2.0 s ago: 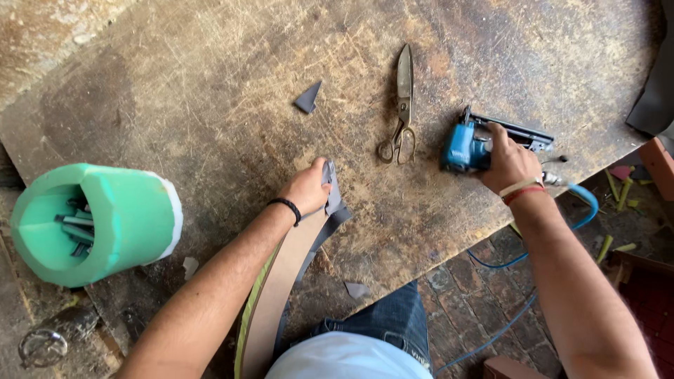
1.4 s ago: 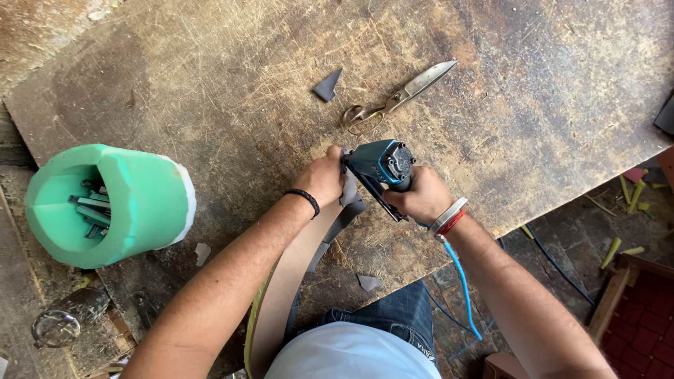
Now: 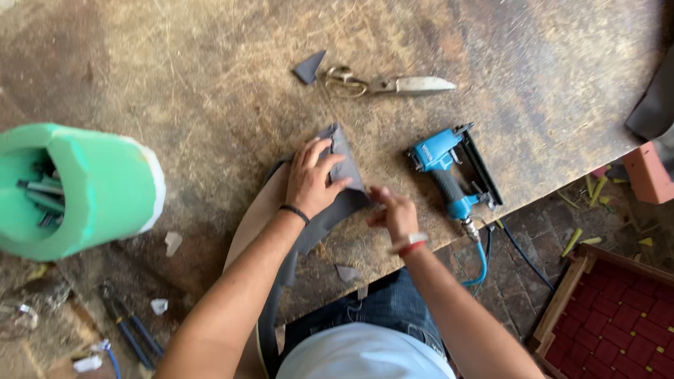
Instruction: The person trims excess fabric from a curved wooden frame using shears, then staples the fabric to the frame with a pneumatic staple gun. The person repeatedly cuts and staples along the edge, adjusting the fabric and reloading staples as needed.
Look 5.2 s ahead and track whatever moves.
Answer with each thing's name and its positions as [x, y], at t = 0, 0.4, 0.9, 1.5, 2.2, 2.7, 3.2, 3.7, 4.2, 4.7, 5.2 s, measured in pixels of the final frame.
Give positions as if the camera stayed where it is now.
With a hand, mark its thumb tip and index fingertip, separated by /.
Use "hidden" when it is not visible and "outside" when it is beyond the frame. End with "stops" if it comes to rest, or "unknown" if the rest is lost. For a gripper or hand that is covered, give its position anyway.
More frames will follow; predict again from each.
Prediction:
blue pneumatic staple gun: [453, 171] [453, 171] [453, 171] [453, 171] [377, 197] [375, 194] [386, 179] [452, 118] [448, 147] stops
curved wooden frame with grey fabric: [263, 232] [260, 237] [262, 228] [266, 227] [263, 228] [261, 232] [248, 243] [246, 228] [209, 150] [220, 165] [157, 271]
left hand: [346, 179]/[339, 159] [354, 181]/[336, 152] [350, 177]/[335, 152] [345, 175]/[337, 174] [354, 166]/[344, 165] [351, 155]/[341, 160] [342, 149]/[333, 152] [266, 262]/[208, 240] [250, 204]/[193, 195] [272, 287]/[282, 276] [245, 363]/[205, 363]
right hand: [385, 190]/[372, 191] [355, 192]/[351, 202] [343, 190]/[346, 201] [363, 174]/[355, 177] [377, 212]/[397, 211] [376, 207]/[391, 208] [384, 192]/[406, 192] [440, 144]/[458, 96] [352, 204]/[342, 187] [315, 241]/[304, 235] [202, 371]/outside

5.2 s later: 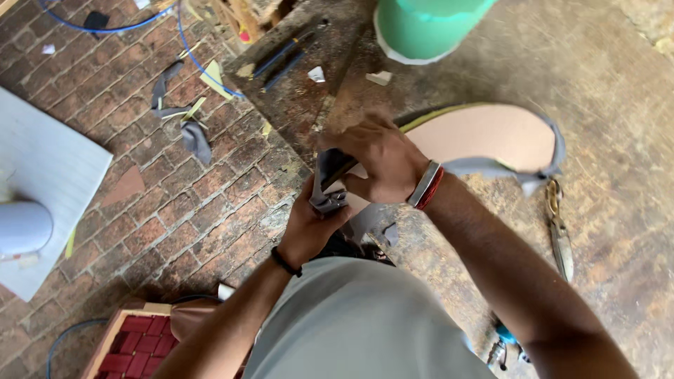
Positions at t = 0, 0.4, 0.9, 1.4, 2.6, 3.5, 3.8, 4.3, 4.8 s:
blue pneumatic staple gun: [505, 339] [513, 332] [522, 322] [531, 312] [432, 94] [496, 284] [524, 351] outside outside
curved wooden frame with grey fabric: [448, 137] [389, 133] [403, 114] [492, 111] [520, 98] [455, 159] [448, 200] [445, 216] [381, 209]
left hand: [345, 210]/[331, 175] [291, 175]/[299, 159] [302, 133]/[316, 152] [375, 128]/[386, 105] [396, 137]/[402, 101] [342, 200]/[343, 194] [351, 286]/[341, 281] [385, 305]/[410, 297] [424, 302]/[425, 283]
right hand: [353, 182]/[327, 143] [281, 160]/[274, 153] [290, 144]/[289, 142] [477, 289]/[516, 291] [421, 171]/[423, 158] [468, 297]/[499, 290] [478, 336]/[522, 338] [398, 342]/[402, 339] [452, 300]/[460, 312]

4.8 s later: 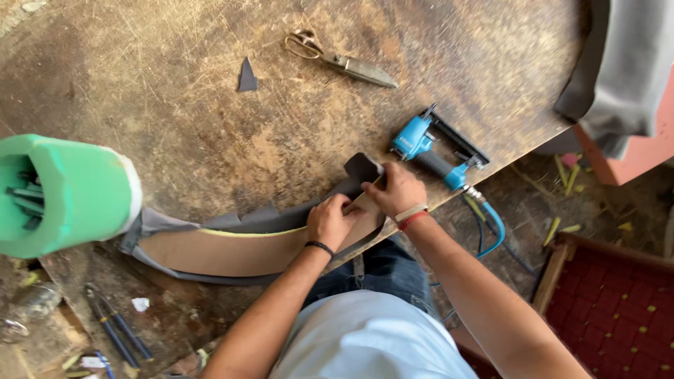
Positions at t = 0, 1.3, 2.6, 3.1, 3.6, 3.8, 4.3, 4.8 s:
blue pneumatic staple gun: [435, 147] [435, 147] [435, 147] [425, 178] [407, 191] [404, 194] [467, 120] [462, 83]
curved wooden frame with grey fabric: [253, 251] [320, 270] [320, 273] [317, 279] [318, 278] [316, 280] [301, 268] [255, 269]
large metal shears with brass handles: [339, 61] [339, 61] [339, 61] [339, 61] [339, 61] [339, 61] [339, 61] [304, 40]
left hand: [365, 213]/[348, 205] [392, 197]/[388, 199] [382, 188]/[375, 178] [380, 191]/[364, 175] [379, 197]/[362, 175] [379, 202]/[361, 173] [374, 195]/[353, 163] [378, 184]/[351, 164]
right hand: [365, 187]/[384, 176] [381, 214]/[388, 212] [394, 188]/[389, 193] [418, 205]/[430, 189] [409, 216]/[426, 220] [405, 218]/[422, 223] [459, 148]/[475, 113] [301, 68]/[301, 23]

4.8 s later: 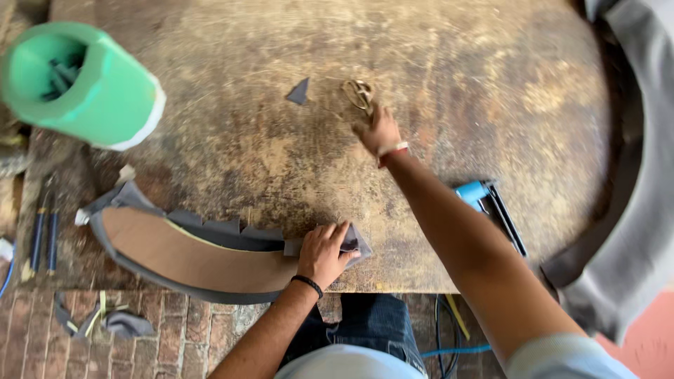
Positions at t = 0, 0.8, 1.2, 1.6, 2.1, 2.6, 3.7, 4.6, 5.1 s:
curved wooden frame with grey fabric: [205, 263] [207, 264] [204, 265] [206, 266] [202, 277] [202, 274] [202, 259] [248, 207] [261, 203]
large metal shears with brass handles: [365, 105] [374, 141] [416, 239] [376, 244] [361, 251] [357, 216] [363, 171] stops
left hand: [359, 254]/[345, 223] [347, 244]/[344, 244] [348, 245]/[345, 243] [346, 245]/[346, 247] [337, 240]/[336, 238] [284, 215]/[282, 212] [156, 207]/[151, 217] [233, 283]/[233, 284] [235, 251]/[240, 256]
right hand: [350, 124]/[371, 92] [396, 163]/[391, 146] [426, 265]/[445, 254] [396, 244]/[399, 228] [383, 250]/[383, 234] [374, 231]/[389, 224] [239, 255]/[263, 246] [262, 207]/[257, 193] [261, 201]/[263, 192]

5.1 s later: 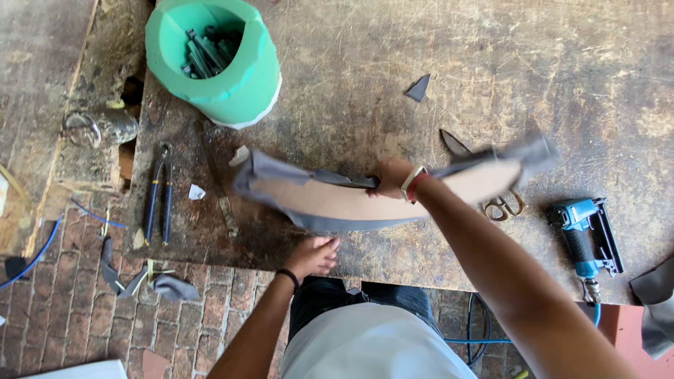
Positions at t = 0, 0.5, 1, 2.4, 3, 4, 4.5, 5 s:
blue pneumatic staple gun: [582, 235] [582, 235] [582, 235] [582, 235] [598, 241] [495, 64] [487, 92] [474, 114]
curved wooden frame with grey fabric: [384, 200] [370, 189] [411, 149] [424, 147] [416, 172] [419, 154] stops
left hand: [339, 240]/[336, 243] [361, 189]/[344, 182] [383, 151]/[368, 154] [431, 45]/[446, 40] [432, 93]/[440, 67] [426, 96]/[431, 52] [431, 106]/[429, 59] [429, 103]/[422, 74]
right hand: [370, 195]/[367, 184] [374, 203]/[380, 183] [411, 156]/[407, 153] [427, 143]/[425, 104] [543, 218]/[578, 216] [482, 93]/[490, 96] [477, 120]/[488, 126] [470, 139]/[481, 142]

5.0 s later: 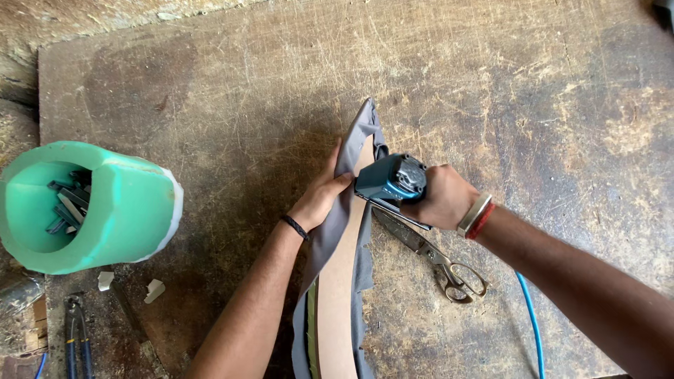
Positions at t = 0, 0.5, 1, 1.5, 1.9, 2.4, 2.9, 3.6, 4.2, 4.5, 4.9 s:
blue pneumatic staple gun: [394, 186] [399, 144] [401, 157] [403, 199] [383, 214] [343, 206] [347, 141] [359, 234] [359, 187] [360, 202] [372, 240]
curved wooden frame with grey fabric: [337, 253] [338, 259] [335, 257] [320, 244] [322, 239] [298, 235] [297, 232] [307, 227] [311, 231] [312, 233] [315, 238]
left hand: [349, 174]/[337, 139] [349, 190]/[339, 141] [349, 193]/[338, 139] [320, 168]/[312, 113] [344, 141]/[310, 105] [299, 189]/[280, 141] [304, 193]/[283, 137] [294, 225]/[281, 180] [311, 231]/[286, 178] [317, 230]/[291, 171] [284, 249]/[298, 198]
right hand: [405, 205]/[421, 204] [414, 164]/[427, 162] [412, 179]/[423, 181] [413, 219]/[422, 216] [392, 234]/[404, 227] [371, 221]/[375, 210] [365, 164]/[389, 160] [379, 239]/[370, 223] [379, 211]/[407, 206] [378, 219]/[394, 210] [385, 250]/[383, 231]

